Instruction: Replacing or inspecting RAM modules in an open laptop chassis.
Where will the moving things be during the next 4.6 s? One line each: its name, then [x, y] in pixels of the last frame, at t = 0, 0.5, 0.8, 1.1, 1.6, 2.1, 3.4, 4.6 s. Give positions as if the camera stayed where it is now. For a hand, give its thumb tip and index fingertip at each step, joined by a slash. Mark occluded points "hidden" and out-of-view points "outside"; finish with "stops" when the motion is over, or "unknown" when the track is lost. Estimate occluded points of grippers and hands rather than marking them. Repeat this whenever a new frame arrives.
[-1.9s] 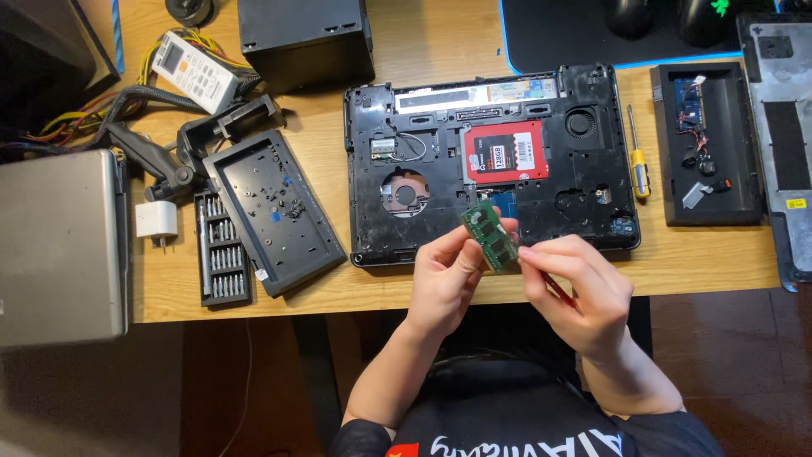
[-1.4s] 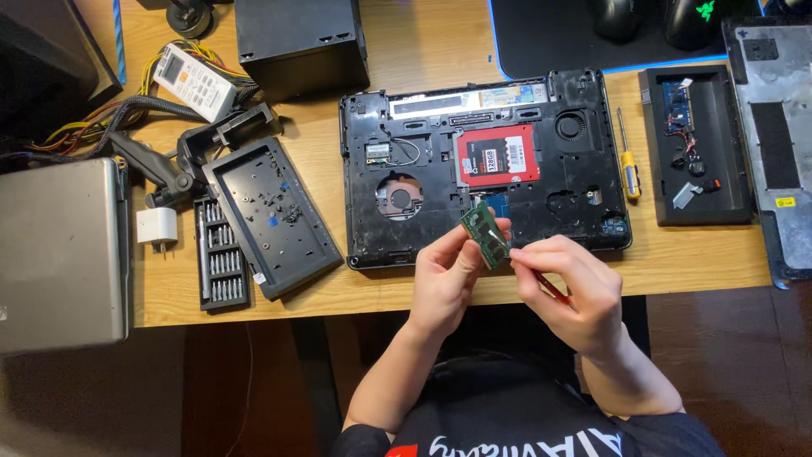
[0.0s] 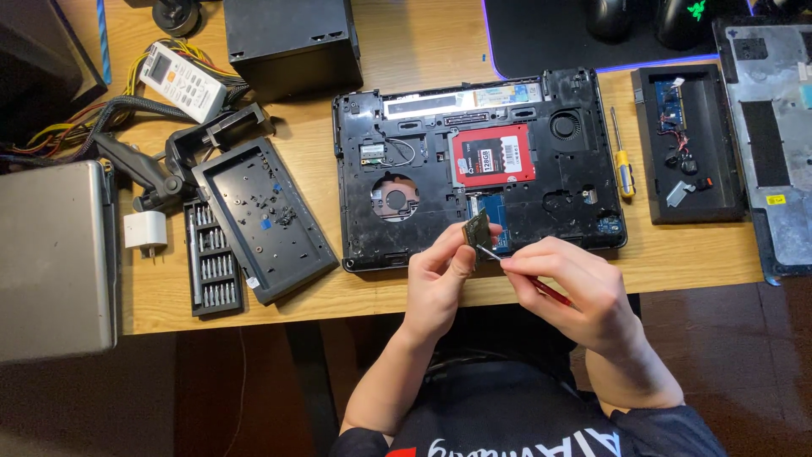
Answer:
green RAM module: [478, 236] [482, 237] [472, 236] [490, 242] [466, 244] [466, 248] [514, 252] [508, 247]
thin red-handled screwdriver: [535, 279] [539, 280] [562, 283] [550, 280] [541, 275] [547, 257] [614, 176] [614, 176]
left hand: [474, 251]/[493, 231] [478, 254]/[496, 233] [470, 249]/[455, 196] [481, 253]/[465, 237] [459, 239]/[467, 228] [462, 247]/[472, 237] [513, 269]/[514, 255] [475, 306]/[477, 289]
right hand: [511, 273]/[513, 259] [518, 269]/[520, 257] [524, 268]/[524, 259] [511, 258]/[513, 241] [524, 263]/[520, 250] [551, 243]/[542, 237] [529, 254]/[526, 244] [516, 282]/[506, 234]

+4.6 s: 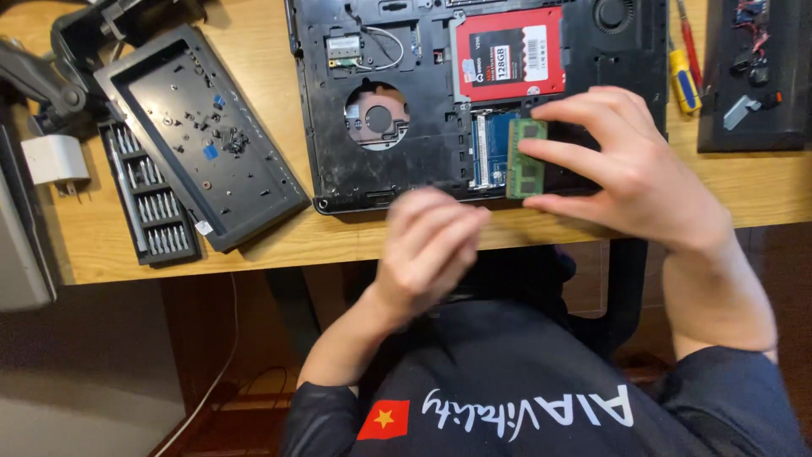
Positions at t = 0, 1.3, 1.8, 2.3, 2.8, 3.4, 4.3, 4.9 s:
green RAM module: [527, 159] [508, 152] [505, 148] [499, 148] [493, 146] [497, 140] [492, 143] [496, 133]
left hand: [479, 234]/[484, 215] [458, 220]/[465, 197] [460, 215]/[466, 194] [479, 197]/[516, 166] [479, 206]/[510, 170] [472, 196]/[503, 163] [462, 204]/[466, 166] [461, 197]/[456, 157]
right hand: [532, 203]/[527, 142] [521, 191]/[507, 140] [514, 194]/[500, 130] [523, 186]/[511, 106] [516, 191]/[513, 128] [512, 199]/[507, 131] [509, 204]/[506, 174] [505, 170]/[514, 156]

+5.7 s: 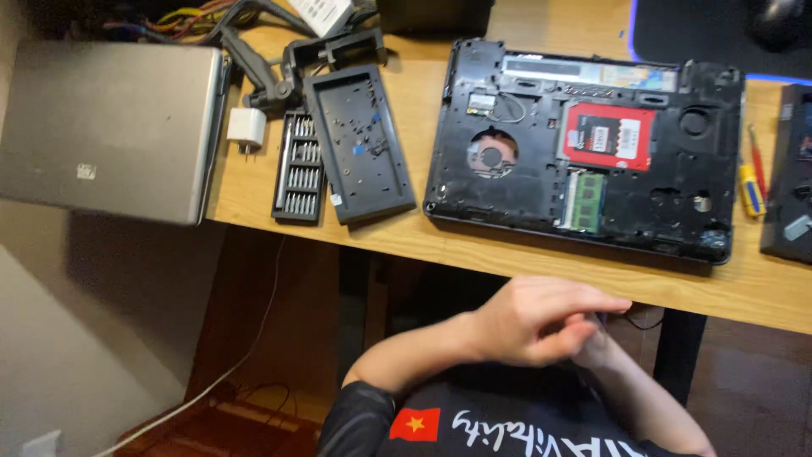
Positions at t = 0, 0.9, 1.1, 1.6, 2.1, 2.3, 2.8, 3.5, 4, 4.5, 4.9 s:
blue RAM module: outside outside outside outside [770, 145] [726, 169] [598, 239] [566, 179] [571, 167] [528, 235] [516, 248]
thin red-handled screwdriver: [756, 159] [756, 159] [756, 159] [756, 159] [756, 159] [756, 159] [756, 159] [756, 159] [748, 134] [764, 199] [629, 273]
left hand: [589, 322]/[608, 288] [606, 376]/[623, 361] [607, 313]/[626, 259] [576, 268]/[557, 275] [597, 290]/[576, 291] [596, 287]/[601, 268] [574, 245]/[572, 225] [545, 194]/[545, 181] [539, 189]/[549, 179] [512, 232]/[504, 218] [504, 242]/[504, 227]
right hand: [589, 307]/[564, 275] outside outside outside outside outside [606, 254]/[618, 231] outside [739, 139]/[752, 146] [738, 192]/[765, 179] [623, 269]/[616, 258]

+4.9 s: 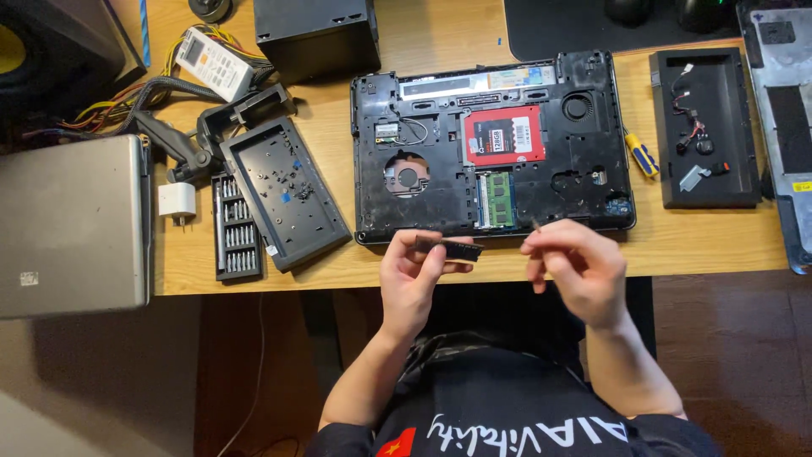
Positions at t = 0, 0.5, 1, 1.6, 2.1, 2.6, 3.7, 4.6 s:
blue RAM module: [447, 250] [460, 227] [471, 233] stops
thin red-handled screwdriver: [548, 248] [545, 254] [512, 263] [514, 273] [513, 276] [509, 269] [509, 272] [513, 266]
left hand: [440, 247]/[438, 234] [454, 233]/[460, 210] [468, 236]/[475, 212] [477, 243]/[476, 210] [472, 242]/[475, 211] [470, 243]/[472, 212] stops
right hand: [548, 246]/[538, 238] [548, 248]/[531, 240] [501, 251]/[510, 242] [493, 252]/[504, 245] [489, 254]/[498, 247] [494, 253]/[502, 246] [497, 254]/[498, 245] [500, 251]/[501, 243]

